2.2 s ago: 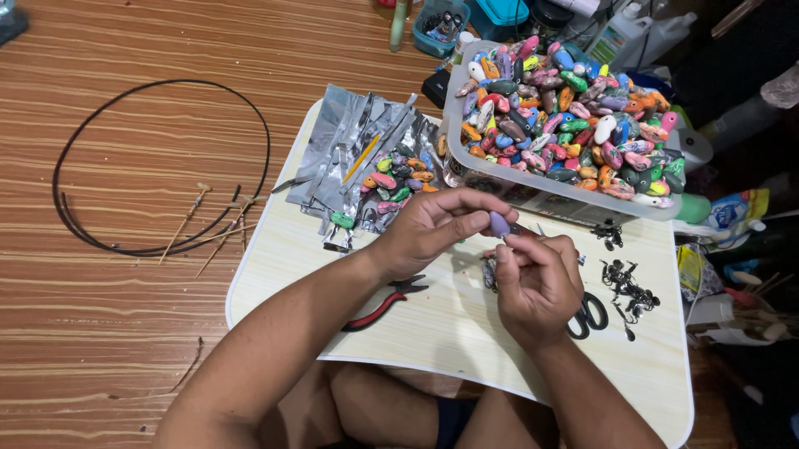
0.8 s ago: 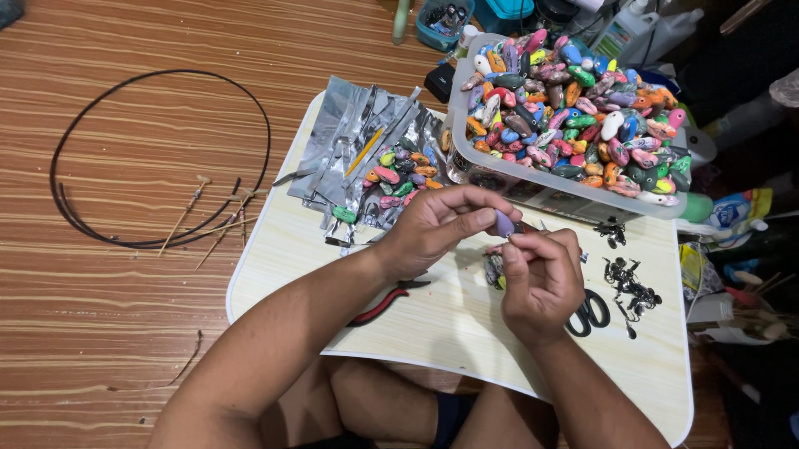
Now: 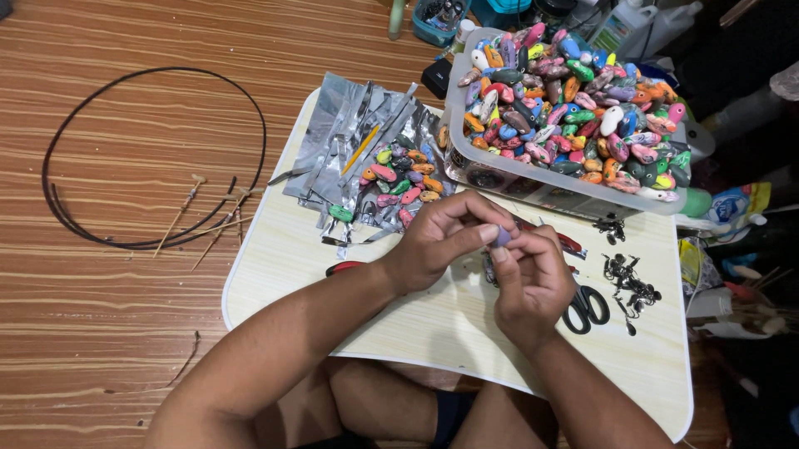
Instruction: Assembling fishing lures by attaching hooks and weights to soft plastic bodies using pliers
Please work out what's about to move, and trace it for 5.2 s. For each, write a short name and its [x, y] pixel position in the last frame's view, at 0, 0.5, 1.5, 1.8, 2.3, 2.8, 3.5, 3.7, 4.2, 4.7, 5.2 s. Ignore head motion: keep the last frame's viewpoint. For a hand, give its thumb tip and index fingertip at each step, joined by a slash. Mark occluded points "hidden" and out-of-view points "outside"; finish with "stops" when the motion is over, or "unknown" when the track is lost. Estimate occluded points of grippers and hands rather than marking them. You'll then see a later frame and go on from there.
purple soft plastic lure: [501, 237] [507, 243] [493, 224] [487, 213] [490, 211] [502, 236] [495, 228] [500, 218] [487, 227] [486, 223] [484, 232]
left hand: [490, 232]/[505, 224] [499, 240]/[507, 232] [504, 240]/[491, 211] [496, 226]/[485, 199] [499, 224]/[491, 202] [505, 233]/[506, 225] [490, 236]/[491, 224] [485, 228]/[491, 223] [496, 233]/[497, 224] [496, 233]/[494, 218] [497, 245]/[495, 231]
right hand: [498, 247]/[501, 244] [503, 251]/[503, 248] [474, 256]/[481, 250] [472, 255]/[479, 244] [481, 239]/[484, 232] [515, 231]/[518, 223] [506, 232]/[504, 211] [510, 229]/[506, 201] [506, 228]/[506, 207] [516, 227]/[512, 217] [508, 244]/[506, 237]

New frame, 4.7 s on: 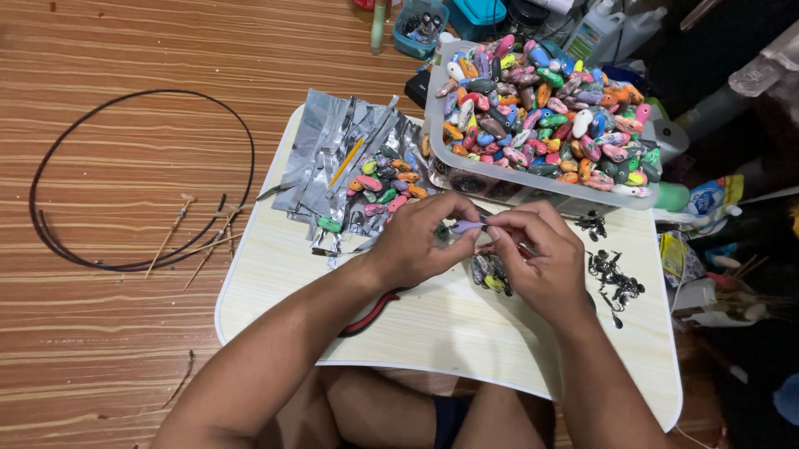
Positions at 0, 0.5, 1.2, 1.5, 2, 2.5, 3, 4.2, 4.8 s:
purple soft plastic lure: [466, 227] [465, 236] [460, 244] [459, 243] [472, 249] [492, 227] [499, 229] [498, 241] [500, 242]
left hand: [475, 236]/[473, 222] [477, 248]/[475, 234] [468, 260]/[468, 248] [467, 260]/[470, 249] [479, 252]/[481, 244] [466, 217]/[476, 210] [475, 227]/[480, 221] [478, 237]/[480, 234] [481, 243]/[484, 243]
right hand: [494, 229]/[490, 220] [488, 246]/[486, 239] [496, 257]/[490, 260] [503, 258]/[498, 260] [487, 261]/[482, 234] [509, 238]/[505, 226] [507, 237]/[509, 223] [498, 247]/[497, 230] [500, 247]/[500, 231]

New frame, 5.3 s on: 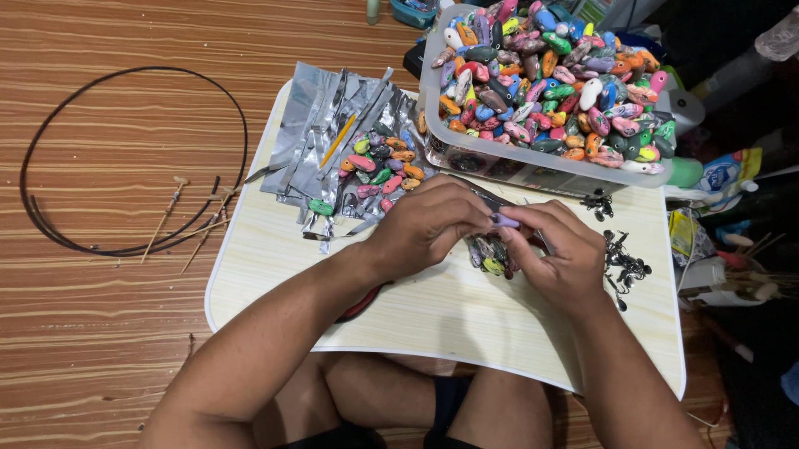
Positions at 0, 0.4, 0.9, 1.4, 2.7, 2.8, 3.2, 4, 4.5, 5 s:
left hand: [484, 224]/[487, 224] [487, 228]/[491, 216] [484, 220]/[493, 214] [478, 214]/[487, 206] [478, 216]/[488, 195] [476, 211]/[486, 191] [486, 228]/[497, 217] [485, 227]/[489, 222] stops
right hand: [506, 227]/[504, 207] [505, 229]/[508, 210] [508, 228]/[510, 213] [524, 218]/[528, 214] [513, 219]/[511, 212] [512, 221]/[509, 213] [507, 226]/[505, 218] [502, 228]/[503, 221] [511, 226]/[509, 223] [511, 227]/[511, 223]

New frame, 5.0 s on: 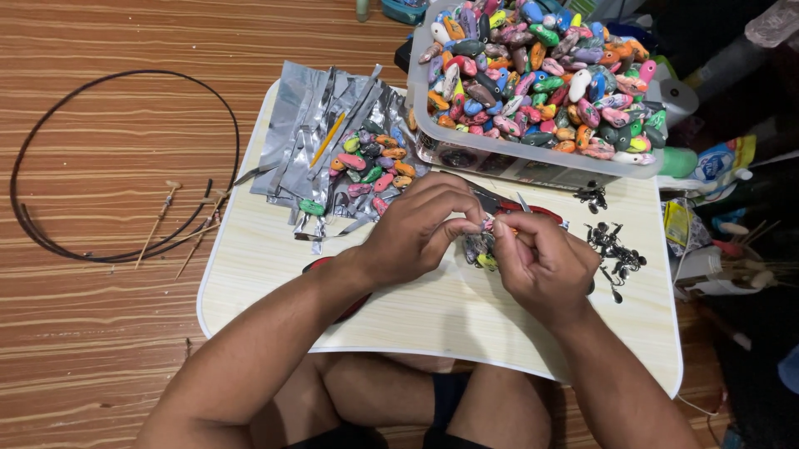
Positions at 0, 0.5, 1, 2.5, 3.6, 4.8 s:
purple soft plastic lure: [487, 223] [486, 226] [472, 212] [455, 184] [481, 230] [480, 224]
left hand: [476, 219]/[478, 222] [473, 218]/[483, 215] [467, 208]/[452, 206] [454, 180]/[438, 170] [476, 224]/[483, 214] [473, 214]/[474, 218]
right hand: [502, 221]/[502, 217] [501, 214]/[506, 209] [494, 229]/[485, 220] [494, 202]/[489, 184] [495, 236]/[493, 222] [493, 236]/[496, 221]

